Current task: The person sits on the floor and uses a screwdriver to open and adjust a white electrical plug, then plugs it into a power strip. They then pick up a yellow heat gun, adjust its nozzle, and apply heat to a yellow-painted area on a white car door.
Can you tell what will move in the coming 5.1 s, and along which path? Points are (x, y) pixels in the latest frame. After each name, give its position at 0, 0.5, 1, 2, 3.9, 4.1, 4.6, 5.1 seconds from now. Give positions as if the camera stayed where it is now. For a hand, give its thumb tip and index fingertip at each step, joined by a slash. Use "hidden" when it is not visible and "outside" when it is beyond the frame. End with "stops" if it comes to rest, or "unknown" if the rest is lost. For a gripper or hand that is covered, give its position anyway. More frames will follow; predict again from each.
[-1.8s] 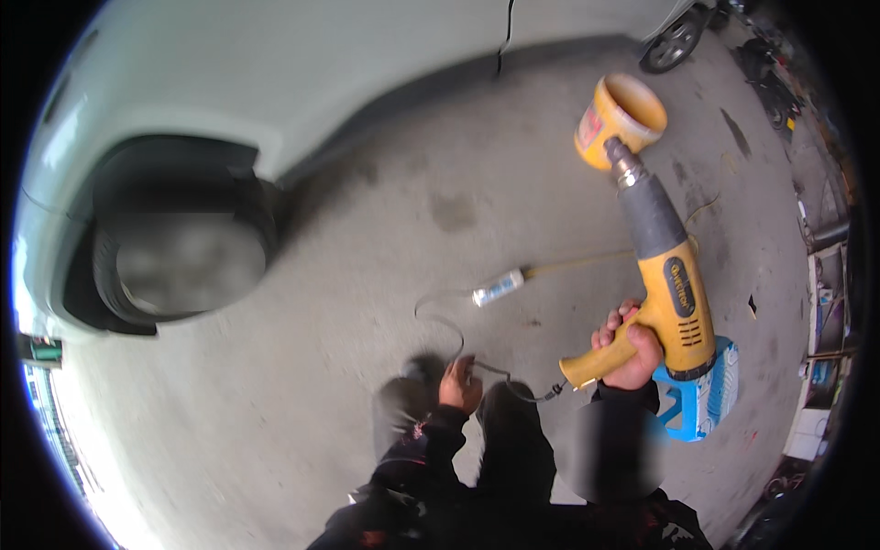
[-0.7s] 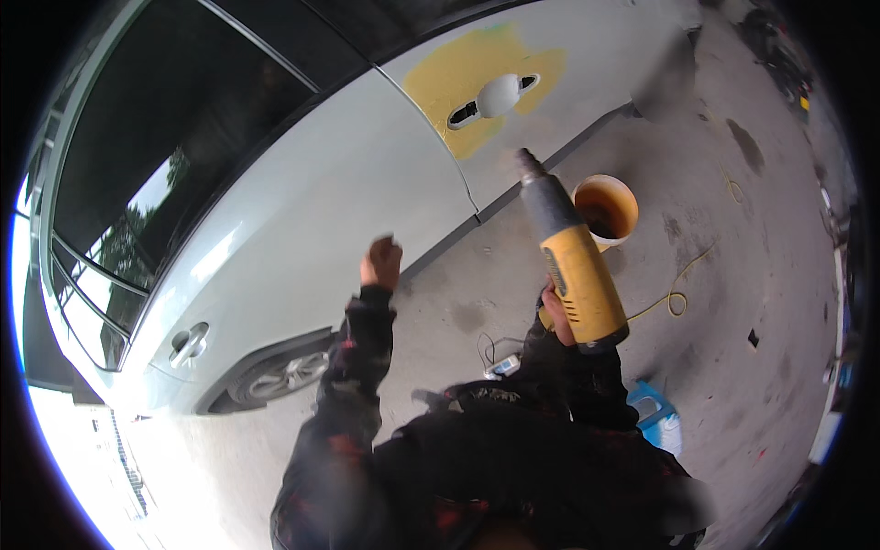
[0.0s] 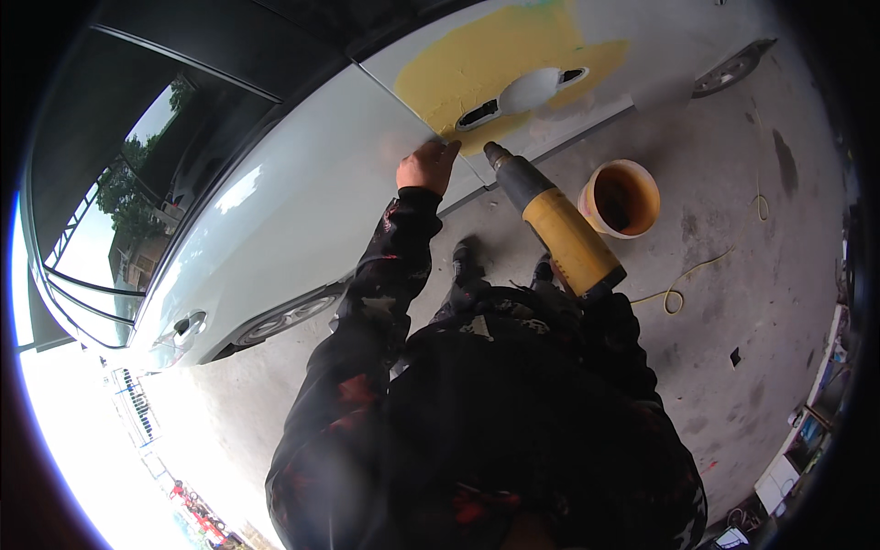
yellow heat gun: (557, 221) (555, 216) (581, 189) (584, 159) (661, 180) (661, 179) (656, 175) (649, 172)
left hand: (454, 146)/(442, 156) (445, 138)/(437, 150) (432, 126)/(416, 107) (437, 146)/(429, 97) unknown
right hand: (551, 258)/(560, 241) (553, 251)/(562, 234) (571, 233)/(577, 232) (575, 201)/(582, 183) (657, 237)/(631, 217) (652, 237)/(633, 212) (638, 238)/(628, 211) (640, 233)/(626, 215)

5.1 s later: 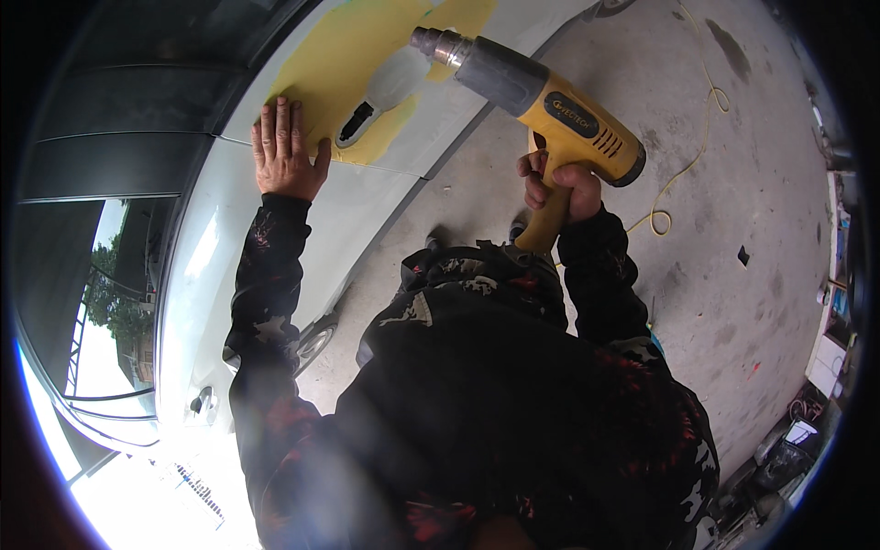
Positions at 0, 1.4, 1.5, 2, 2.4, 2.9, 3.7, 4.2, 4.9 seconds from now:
yellow heat gun: (550, 107) (464, 152) (463, 160) (470, 185) (488, 166) (526, 111) (534, 99) (492, 158) (459, 171)
left hand: (324, 137)/(296, 102) (291, 154)/(235, 133) (288, 154)/(235, 137) (316, 151)/(243, 137) (367, 198)/(364, 158) (365, 177)/(374, 140) (364, 170)/(377, 137) (349, 202)/(355, 166) (302, 157)/(269, 127)
right hand: (562, 177)/(542, 163) (485, 190)/(486, 167) (488, 193)/(488, 171) (489, 204)/(487, 181) (497, 207)/(495, 185) (509, 159)/(513, 153) (523, 143)/(525, 144) (507, 207)/(509, 198) (484, 218)/(481, 188)

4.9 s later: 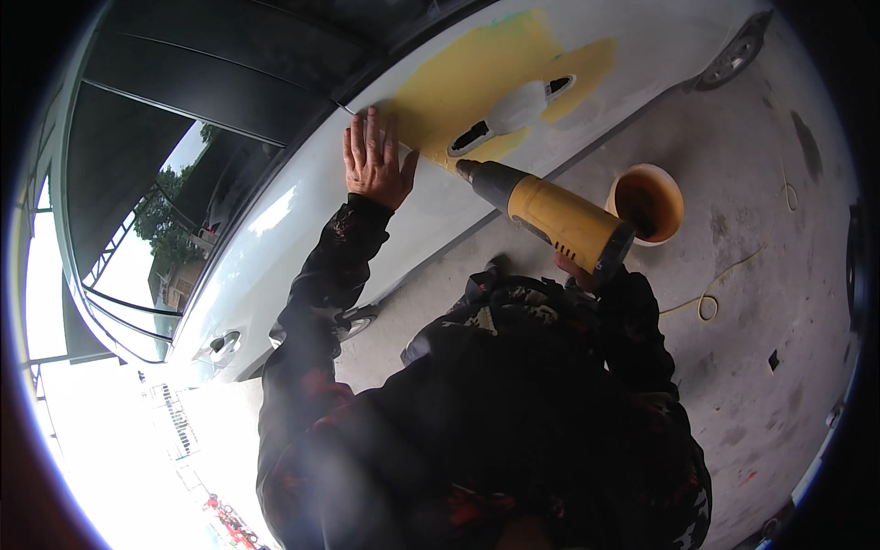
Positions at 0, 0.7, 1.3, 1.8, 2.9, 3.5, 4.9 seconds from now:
yellow heat gun: (547, 210) (583, 178) (575, 170) (559, 183) (639, 155) (619, 194) (626, 503)
left hand: (414, 153)/(393, 115) (431, 151)/(417, 108) (445, 190)/(435, 141) (438, 192)/(425, 148) (492, 128)/(508, 78) (540, 103)/(562, 68) (450, 288)/(448, 285)
right hand: (557, 260)/(562, 231) (577, 236)/(582, 221) (574, 216)/(587, 197) (564, 237)/(574, 212) (613, 191)/(617, 197) (591, 223)/(593, 214) (614, 484)/(617, 487)

